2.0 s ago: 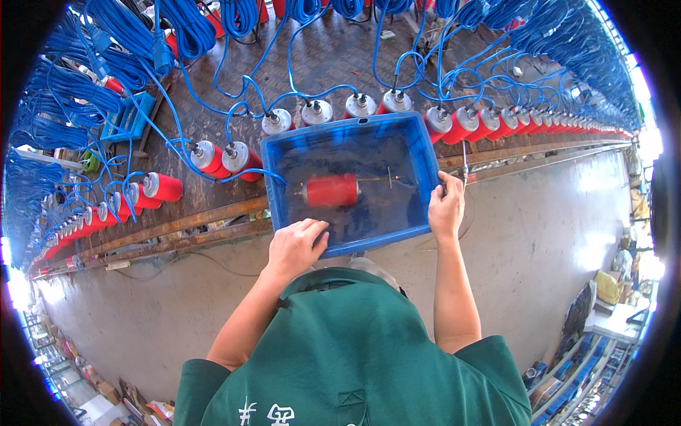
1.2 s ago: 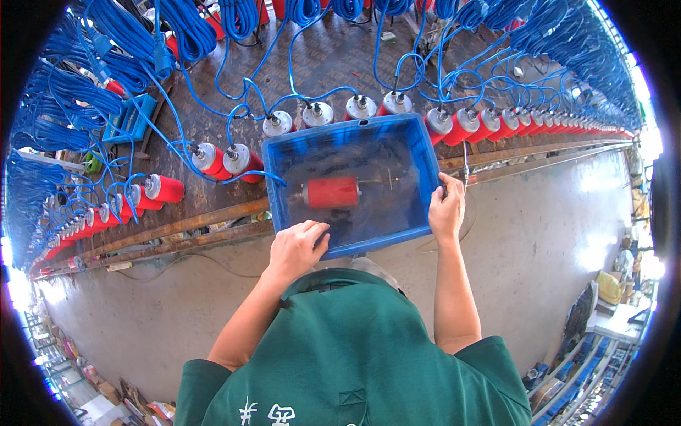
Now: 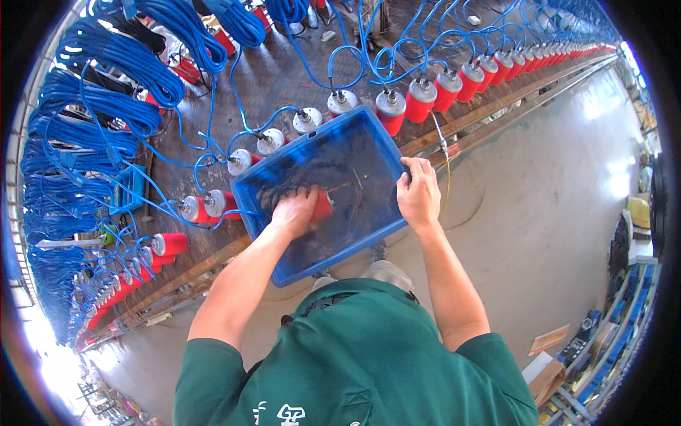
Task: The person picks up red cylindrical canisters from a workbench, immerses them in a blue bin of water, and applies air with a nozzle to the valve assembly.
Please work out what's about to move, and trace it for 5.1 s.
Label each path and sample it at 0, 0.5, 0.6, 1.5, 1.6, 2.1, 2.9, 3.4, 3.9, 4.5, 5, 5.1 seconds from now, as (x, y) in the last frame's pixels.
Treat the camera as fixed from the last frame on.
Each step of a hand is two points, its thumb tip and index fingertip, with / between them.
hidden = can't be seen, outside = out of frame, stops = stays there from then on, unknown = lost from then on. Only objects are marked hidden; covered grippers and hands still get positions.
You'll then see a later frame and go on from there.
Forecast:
red cylindrical canister with blue cord: (312, 207) (283, 217) (278, 222) (270, 241) (271, 241) (278, 234) (276, 237) (274, 239) (282, 233) (271, 240) stops
metal T-handle valve tool: (351, 184) (328, 200) (323, 200) (305, 210) (302, 209) (316, 200) (316, 206) (311, 209) (317, 202) (290, 221) (290, 209) (289, 198)
left hand: (312, 218)/(314, 183) (276, 236)/(289, 190) (273, 242)/(284, 195) (273, 252)/(267, 214) (274, 253)/(266, 213) (279, 251)/(271, 208) (276, 253)/(269, 212) (274, 256)/(267, 212) (280, 253)/(275, 210) (272, 257)/(267, 214) stops
right hand: (406, 171)/(406, 156) (355, 185)/(358, 172) (335, 208)/(343, 191) (312, 204)/(316, 210) (313, 202)/(308, 201) (320, 203)/(311, 194) (326, 211)/(303, 187) (315, 213)/(311, 199) (328, 207)/(317, 197) (294, 219)/(301, 211) (291, 219)/(299, 204) (284, 215)/(297, 200)

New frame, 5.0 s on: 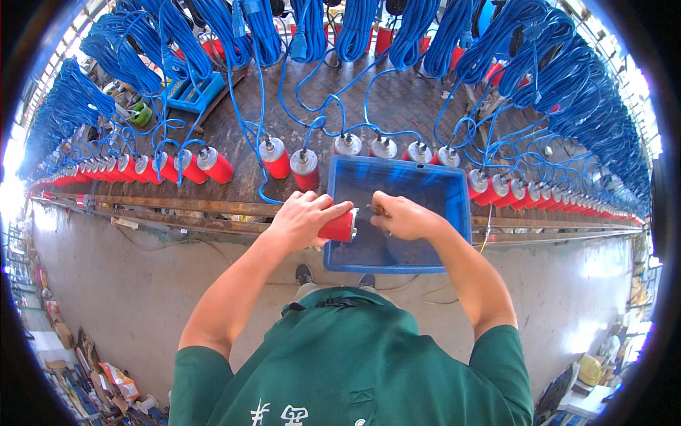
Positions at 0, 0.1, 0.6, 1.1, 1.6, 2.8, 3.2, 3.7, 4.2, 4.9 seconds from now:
red cylindrical canister with blue cord: (331, 224) (332, 224) (327, 220) (286, 208) (245, 166) stops
red cylindrical canister with blue cord: (275, 158) (275, 158) (275, 158) (275, 158) (275, 158) (272, 157) (277, 158) (283, 205) (319, 218) (320, 219)
metal T-handle valve tool: (375, 209) (380, 200) (370, 217) (382, 221) (430, 244) (433, 252) (432, 259) (427, 250) (396, 238) (369, 239)
left hand: (323, 237)/(351, 200) (323, 237)/(351, 200) (305, 226)/(278, 201) (274, 197)/(267, 191) (257, 162)/(236, 145) (280, 162)/(259, 144) (290, 161)/(264, 138) (279, 200)/(266, 188) (293, 201)/(302, 204) (293, 201)/(303, 202)
right hand: (370, 218)/(381, 210) (366, 211)/(379, 205) (347, 232)/(351, 207) (361, 227)/(373, 200) (411, 239)/(420, 225) (420, 252)/(429, 246) (426, 263)/(428, 252) (426, 260)/(427, 243) (404, 243)/(405, 235) (380, 244)/(381, 236)

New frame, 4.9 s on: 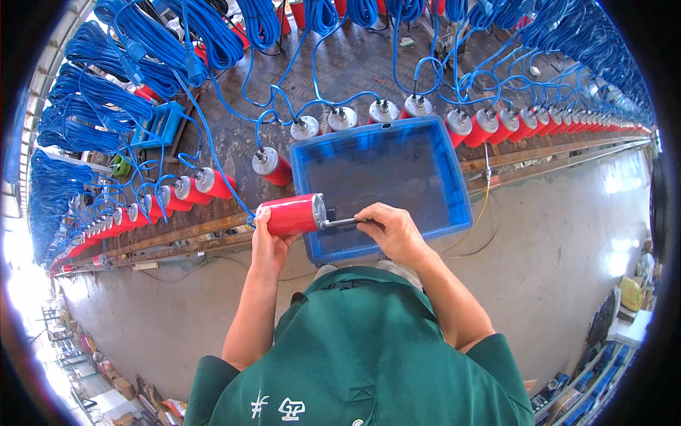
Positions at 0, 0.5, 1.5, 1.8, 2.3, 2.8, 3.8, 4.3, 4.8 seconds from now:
right hand: (362, 224)/(361, 214) (373, 218)/(369, 210) (369, 209)/(375, 214) (363, 200)/(368, 202) (355, 201)/(365, 218) (356, 198)/(354, 203) (354, 206)/(356, 197) (354, 216)/(355, 206) (358, 218)/(360, 198)

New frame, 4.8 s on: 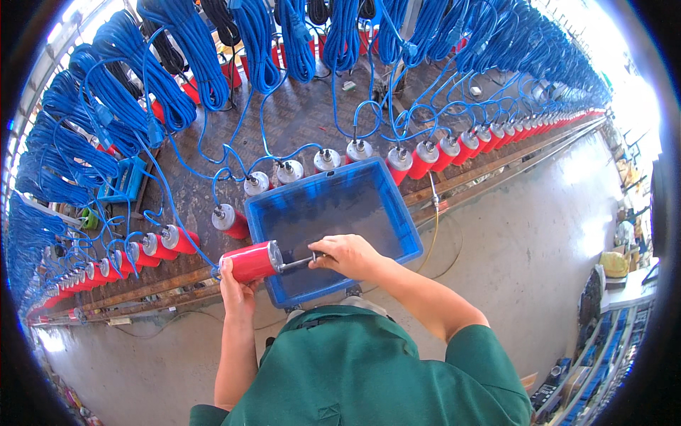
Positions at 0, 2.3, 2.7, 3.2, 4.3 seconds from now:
red cylindrical canister with blue cord: (251, 262) (252, 259) (255, 258) (308, 237) (311, 250)
metal T-handle valve tool: (304, 261) (305, 254) (308, 252) (352, 237) (355, 251)
metal air nozzle on yellow hose: (434, 195) (349, 267) (372, 254) (440, 207) (435, 190)
left hand: (224, 255)/(239, 252) (229, 253)/(243, 248) (232, 252)/(244, 249) (300, 230)/(290, 228) (308, 268)/(304, 259)
right hand: (313, 262)/(313, 243) (335, 233)/(327, 239) (360, 232)/(355, 222) (443, 218)/(441, 226) (427, 209)/(430, 198)

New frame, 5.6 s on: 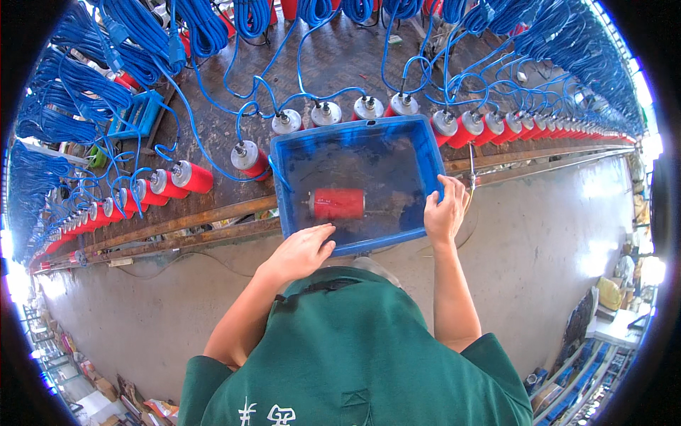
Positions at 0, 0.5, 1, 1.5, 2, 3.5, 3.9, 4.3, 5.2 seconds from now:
red cylindrical canister with blue cord: (337, 203) (337, 203) (337, 203) (337, 203) (337, 202) (286, 212) stops
metal T-handle valve tool: (383, 211) (383, 211) (383, 211) (383, 211) hidden (337, 209) (337, 207) (332, 206) (330, 209)
left hand: (333, 241)/(332, 224) (334, 242)/(332, 225) (339, 245)/(338, 225) (336, 217)/(339, 196) (330, 215)/(344, 185) (286, 230)/(299, 182) stops
right hand: (437, 191)/(443, 173) (437, 191)/(441, 174) (436, 191)/(440, 175) (435, 191)/(440, 175) (431, 190)/(436, 175) (348, 220)/(357, 211) (340, 217)/(358, 213) (347, 202)/(338, 198) (348, 205)/(339, 200)

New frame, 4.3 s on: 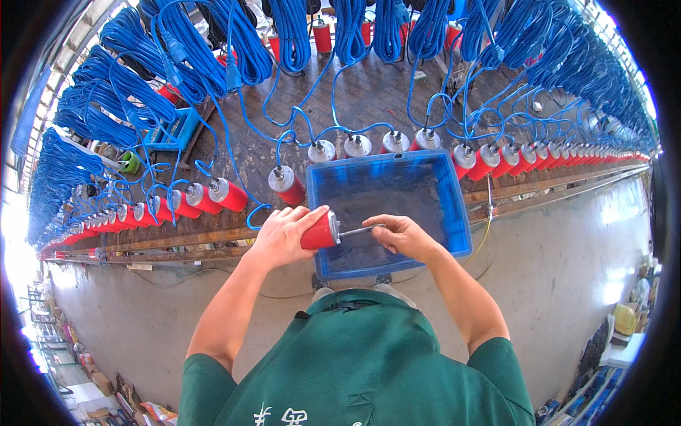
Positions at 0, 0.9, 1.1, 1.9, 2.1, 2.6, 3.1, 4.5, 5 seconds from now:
red cylindrical canister with blue cord: (314, 230) (314, 231) (314, 232) (316, 231) (317, 231) (317, 233) (316, 232) (307, 230) (256, 195)
metal T-handle valve tool: (360, 230) (358, 233) (364, 233) (364, 234) (361, 233) (351, 237) (351, 236) (354, 228) (422, 240)
left hand: (313, 249)/(327, 204) (311, 249)/(328, 204) (311, 249)/(327, 204) (313, 249)/(330, 205) (313, 248)/(331, 204) (313, 250)/(331, 206) (312, 249)/(331, 206) (284, 220)/(285, 211) (266, 189)/(242, 175)
right hand: (373, 227)/(365, 224) (374, 230)/(366, 226) (376, 240)/(367, 213) (374, 228)/(367, 210) (371, 223)/(368, 217) (357, 243)/(359, 232) (352, 239)/(361, 232) (335, 238)/(345, 210) (402, 235)/(407, 222)

